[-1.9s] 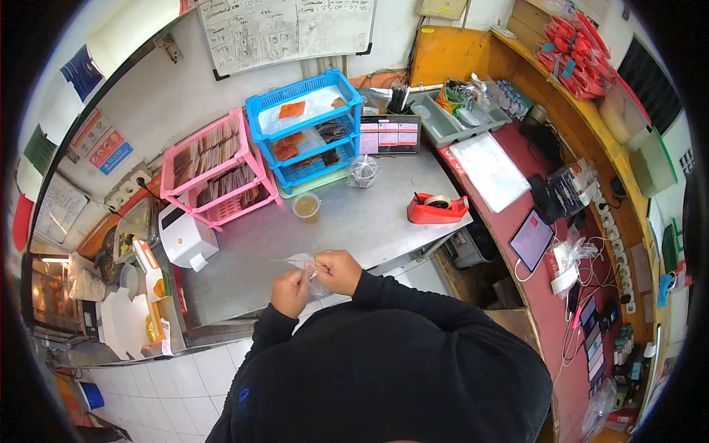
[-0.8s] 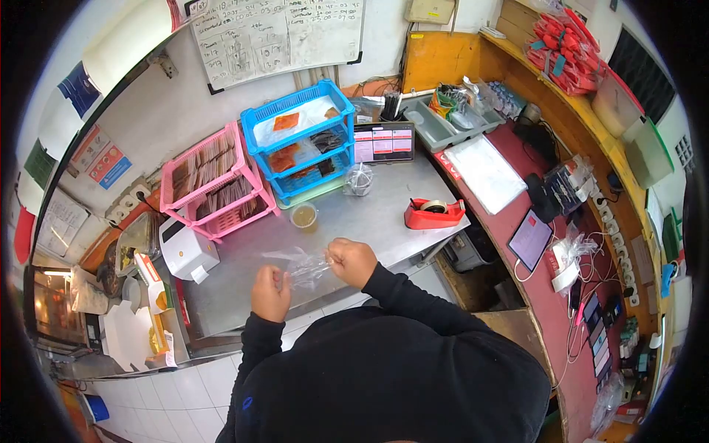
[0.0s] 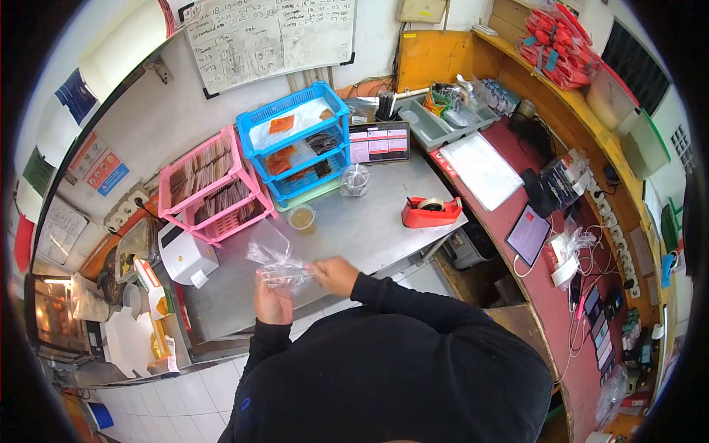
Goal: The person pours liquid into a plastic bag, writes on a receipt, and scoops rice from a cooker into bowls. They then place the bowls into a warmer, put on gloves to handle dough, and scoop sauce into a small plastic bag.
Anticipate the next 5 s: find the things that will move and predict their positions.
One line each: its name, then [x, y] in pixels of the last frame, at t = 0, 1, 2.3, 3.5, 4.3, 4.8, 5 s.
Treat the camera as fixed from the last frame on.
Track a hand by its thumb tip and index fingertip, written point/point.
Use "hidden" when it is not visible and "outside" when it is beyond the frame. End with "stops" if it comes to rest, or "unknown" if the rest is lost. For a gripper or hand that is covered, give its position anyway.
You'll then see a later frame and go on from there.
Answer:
clear plastic bag: [278, 261] [308, 263] [310, 256] [310, 274] [292, 255] [304, 269] [306, 266]
small lidded cup of yellow-brown liquid: [301, 219] [301, 219] [293, 218] [308, 270] [290, 253] [307, 271] [307, 269]
left hand: [259, 271]/[270, 269] [289, 264]/[291, 267] [296, 254]/[302, 258] [289, 266]/[290, 266] [280, 263]/[280, 260] [299, 263]/[291, 253] [299, 263]/[287, 252]
right hand: [308, 273]/[317, 278] [315, 243]/[326, 241] [302, 227]/[281, 215] [321, 279]/[322, 283] [301, 246]/[305, 243] [295, 260]/[293, 260] [297, 251]/[295, 259]

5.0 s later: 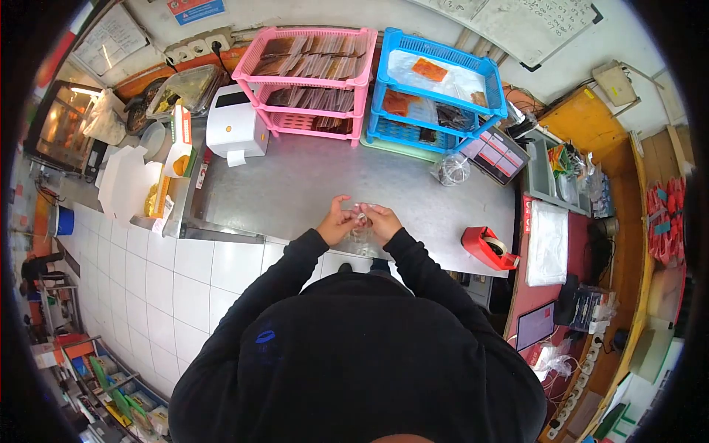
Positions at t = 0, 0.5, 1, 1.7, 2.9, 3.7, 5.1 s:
clear plastic bag: [360, 227] [358, 229] [355, 225] [349, 232] [348, 230] [344, 225] [426, 161]
small lidded cup of yellow-brown liquid: [360, 230] [358, 231] [355, 222] [348, 234] [346, 232] [343, 227] [424, 164]
left hand: [356, 219]/[351, 199] [355, 219]/[361, 209] [338, 203]/[338, 204] [357, 217]/[359, 210] [353, 222]/[359, 218] [346, 209]/[347, 203] [218, 366]/[219, 367]
right hand: [363, 207]/[355, 212] [363, 216]/[364, 215] [369, 256]/[370, 255] [357, 230]/[358, 231] [366, 226]/[369, 225] [355, 241]/[368, 214] [191, 147]/[207, 134]

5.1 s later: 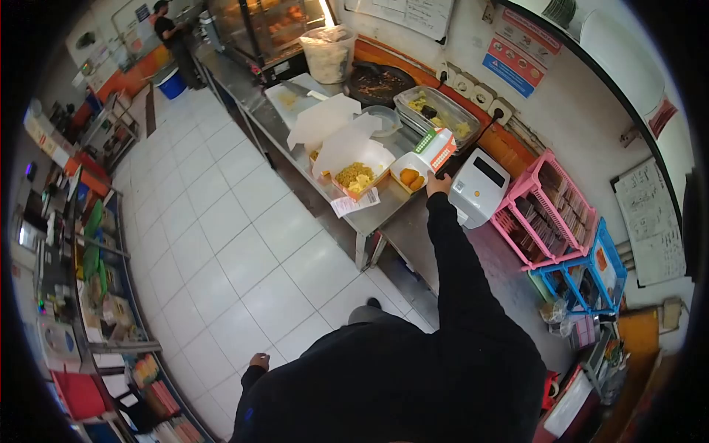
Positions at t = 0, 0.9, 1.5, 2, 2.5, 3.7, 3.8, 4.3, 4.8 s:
small printed nugget box: [422, 163] [506, 318] [517, 312] [517, 312] [517, 312] [514, 330] [518, 331] [512, 327] [518, 325]
left hand: [270, 355]/[266, 355] [307, 302]/[304, 302] [429, 351]/[425, 350] [487, 338]/[482, 338] [517, 309]/[511, 304] [504, 324]/[514, 320] [517, 326]/[516, 318] [512, 331]/[514, 316] [513, 322]/[516, 311]
right hand: [430, 172]/[447, 174] [503, 339]/[503, 337] [607, 353]/[605, 354] [603, 346]/[603, 347] [610, 352]/[610, 350] [524, 344]/[524, 335] [529, 339]/[529, 333] [513, 339]/[520, 336] [508, 340]/[528, 321]

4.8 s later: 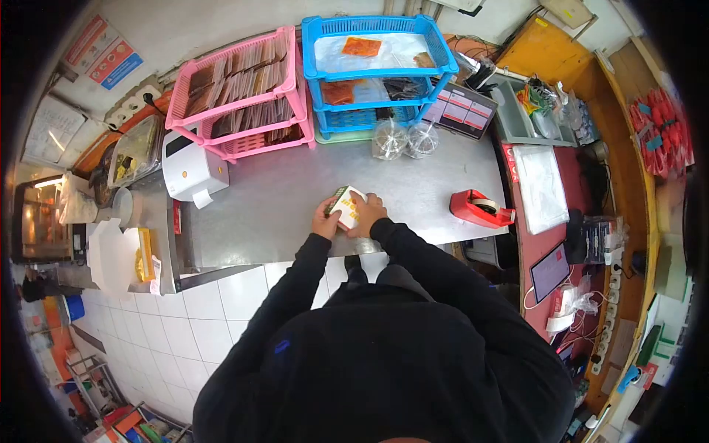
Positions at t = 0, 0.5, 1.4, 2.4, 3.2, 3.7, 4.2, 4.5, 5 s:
small printed nugget box: [348, 207] [356, 231] [467, 172] [440, 141] [444, 140] stops
white paper receipt: [155, 276] [155, 276] [155, 276] [155, 276] [155, 276] [190, 337] [236, 311] [342, 236] [381, 195]
left hand: [339, 212]/[334, 197] [359, 224]/[353, 218] [472, 180]/[479, 175] [288, 323]/[292, 316] [168, 363]/[174, 356] [167, 336]/[165, 327] [234, 329]/[226, 306] [345, 254]/[336, 224] [390, 210]/[375, 183]
right hand: [350, 234]/[354, 192] [481, 197]/[484, 197] [504, 194]/[504, 193] [448, 124]/[471, 117] [161, 305]/[153, 301] [184, 337]/[173, 340] [308, 269]/[303, 257] [464, 187]/[479, 179] [471, 197]/[476, 190]

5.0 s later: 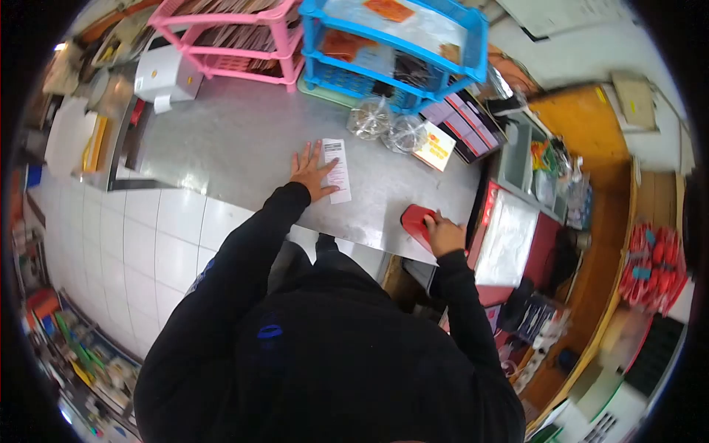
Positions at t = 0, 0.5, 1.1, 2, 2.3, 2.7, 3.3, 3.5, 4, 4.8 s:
black pen: [438, 217] [365, 194] [361, 194] [360, 183] [367, 203] [360, 198] [359, 205] [361, 202] [366, 204] [354, 175]
right hand: [427, 219]/[438, 214] [352, 194]/[352, 192] [344, 192]/[345, 188] [344, 182]/[346, 178] [351, 200]/[351, 197] [345, 196]/[346, 194] [344, 204]/[345, 199] [347, 200]/[348, 196] [349, 201]/[349, 196] [339, 174]/[339, 172]

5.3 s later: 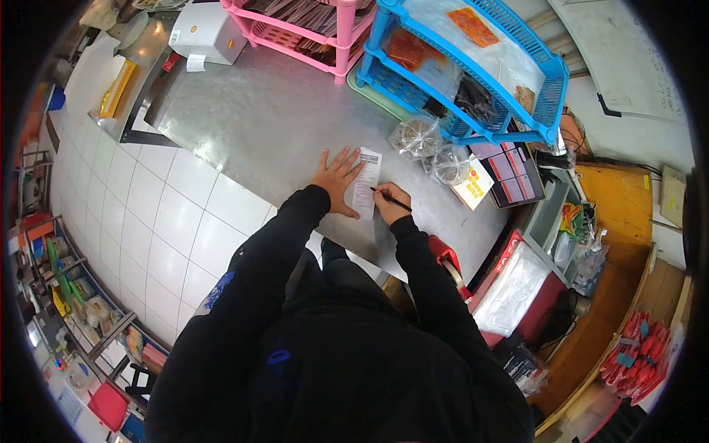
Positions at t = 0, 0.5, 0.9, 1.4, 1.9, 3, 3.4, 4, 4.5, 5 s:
white paper receipt: [367, 183] [367, 183] [367, 183] [367, 184] [366, 183] [367, 185] [368, 186] [408, 219] [405, 221] [460, 220]
black pen: [392, 199] [392, 197] [393, 204] [394, 202] [388, 206] [390, 211] [455, 251] [450, 257] [456, 261] [456, 261]
right hand: [375, 193]/[375, 191] [374, 190]/[375, 188] [376, 196]/[376, 194] [378, 195]/[379, 193] [372, 199]/[372, 197] [376, 207]/[377, 203] [440, 239]/[441, 237] [429, 275]/[453, 246] [462, 285]/[468, 283] [478, 305]/[480, 306]

